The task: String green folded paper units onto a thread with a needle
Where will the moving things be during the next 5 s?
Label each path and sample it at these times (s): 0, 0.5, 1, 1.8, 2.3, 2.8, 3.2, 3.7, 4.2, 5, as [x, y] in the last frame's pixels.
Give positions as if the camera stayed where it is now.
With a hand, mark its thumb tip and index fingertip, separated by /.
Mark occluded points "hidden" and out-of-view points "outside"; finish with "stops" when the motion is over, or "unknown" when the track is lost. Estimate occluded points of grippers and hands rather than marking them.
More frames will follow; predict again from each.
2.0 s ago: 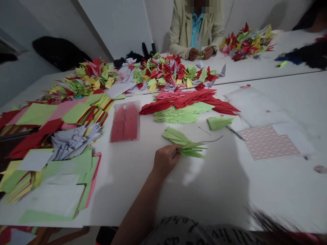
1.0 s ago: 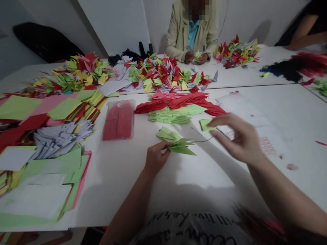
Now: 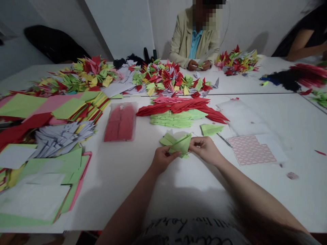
dark thread with needle: [199, 147] [195, 148] hidden hidden [195, 147] [193, 149] [192, 150] [191, 150] [192, 149] [209, 142]
left hand: [181, 154]/[177, 156] [180, 154]/[177, 156] [179, 152]/[177, 153] [174, 152]/[176, 150] [175, 148]/[173, 157] [176, 148]/[171, 155] [179, 150]/[178, 154] stops
right hand: [187, 146]/[188, 151] [196, 139]/[195, 141] [195, 144]/[196, 144] [200, 145]/[193, 144] [200, 137]/[195, 138] [191, 139]/[192, 141] [182, 147]/[181, 149] [186, 140]/[189, 144] [191, 136]/[189, 139] [181, 146]/[180, 147]

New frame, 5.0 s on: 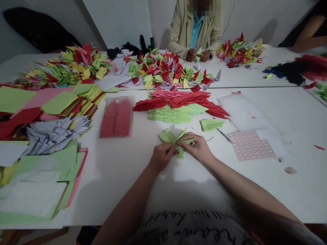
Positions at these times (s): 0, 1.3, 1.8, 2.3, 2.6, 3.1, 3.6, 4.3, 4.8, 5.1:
bunch of green folded paper units: [181, 140] [177, 144] [179, 146] [180, 141] [180, 138] [183, 141] [183, 145] [182, 156] [181, 155] [178, 150]
left hand: [177, 147]/[177, 152] [175, 148]/[176, 145] [174, 150]/[177, 150] [171, 148]/[173, 146] [169, 146]/[168, 142] [174, 147]/[173, 148] [177, 150]/[175, 153] [177, 148]/[175, 151] [176, 147]/[175, 150] [182, 153]/[177, 154]
right hand: [179, 143]/[178, 144] [182, 145]/[180, 144] [184, 145]/[182, 146] [186, 146]/[182, 138] [188, 142]/[188, 127] [187, 139]/[188, 140] [186, 136]/[188, 136] [179, 146]/[185, 151] [179, 144]/[186, 149] [180, 142]/[184, 146]

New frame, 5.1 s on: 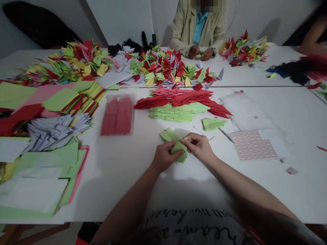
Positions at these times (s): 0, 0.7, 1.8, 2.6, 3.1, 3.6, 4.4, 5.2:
bunch of green folded paper units: [180, 149] [176, 137] [176, 135] [175, 141] [179, 146] [182, 139] stops
small stack of green folded paper units: [169, 135] [169, 135] [177, 154] [176, 157] [177, 161] [176, 153] stops
dark thread with needle: [211, 138] [211, 140] [193, 134] [186, 135] [180, 135] hidden hidden hidden
left hand: [184, 152]/[178, 153] [177, 143]/[174, 146] [173, 140]/[172, 144] [181, 149]/[177, 151] [183, 155]/[176, 158] [177, 146]/[175, 145] [172, 143]/[173, 142] [175, 143]/[176, 141]
right hand: [181, 141]/[185, 145] [183, 139]/[183, 143] [197, 126]/[195, 126] [182, 142]/[182, 144] [185, 137]/[186, 140] [181, 143]/[182, 144] [194, 135]/[198, 128] [186, 143]/[189, 146]

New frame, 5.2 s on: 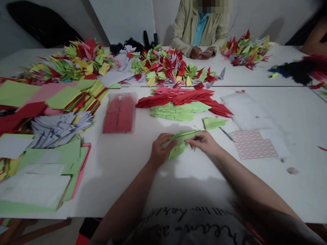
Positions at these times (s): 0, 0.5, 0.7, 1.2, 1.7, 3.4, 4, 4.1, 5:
bunch of green folded paper units: [184, 136] [199, 123] [201, 123] [211, 115] [213, 114] [195, 128] stops
small stack of green folded paper units: [177, 150] [186, 132] [184, 138] [180, 130] [182, 136] hidden hidden hidden hidden
dark thread with needle: hidden hidden hidden [195, 136] [207, 136] stops
left hand: [176, 141]/[177, 139] [193, 161]/[179, 129] [188, 148]/[182, 132] [173, 138]/[174, 134] [173, 141]/[173, 134] [168, 137]/[164, 133] stops
right hand: [186, 141]/[190, 145] [199, 127]/[202, 132] [199, 127]/[203, 133] [216, 115]/[223, 124] [216, 115]/[230, 128] unknown

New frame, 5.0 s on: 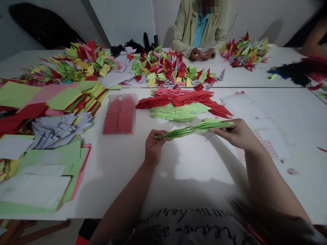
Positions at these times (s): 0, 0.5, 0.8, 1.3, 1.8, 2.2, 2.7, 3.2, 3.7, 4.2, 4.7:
bunch of green folded paper units: [194, 129] [194, 133] [194, 131] [193, 135] [193, 135] [192, 136] [183, 134] [179, 134] [177, 133] [174, 128] [174, 129]
dark thread with needle: [209, 137] hidden hidden hidden hidden hidden [206, 138] [203, 140] [203, 140] [216, 118] [217, 118]
left hand: [167, 138]/[162, 136] [166, 137]/[161, 135] [166, 138]/[161, 136] [165, 138]/[161, 135] [165, 137]/[160, 135] [167, 139]/[162, 136] [165, 135]/[164, 135] [168, 135]/[165, 135] [168, 134]/[164, 134] [162, 132]/[160, 130] [164, 133]/[161, 131]
right hand: [211, 132]/[210, 131] [213, 136]/[215, 138] [213, 135]/[212, 135] [214, 138]/[219, 142] [214, 137]/[213, 139] [210, 139]/[206, 139] [205, 127]/[214, 134] [200, 127]/[210, 136] [199, 128]/[209, 136] [224, 117]/[218, 117] [227, 118]/[227, 116]

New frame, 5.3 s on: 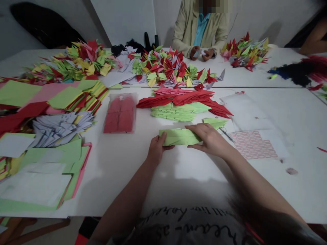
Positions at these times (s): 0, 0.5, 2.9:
bunch of green folded paper units: [179, 137] [178, 139] [162, 129]
left hand: [167, 132]/[169, 135] [172, 144]/[166, 127] [157, 139]/[167, 129]

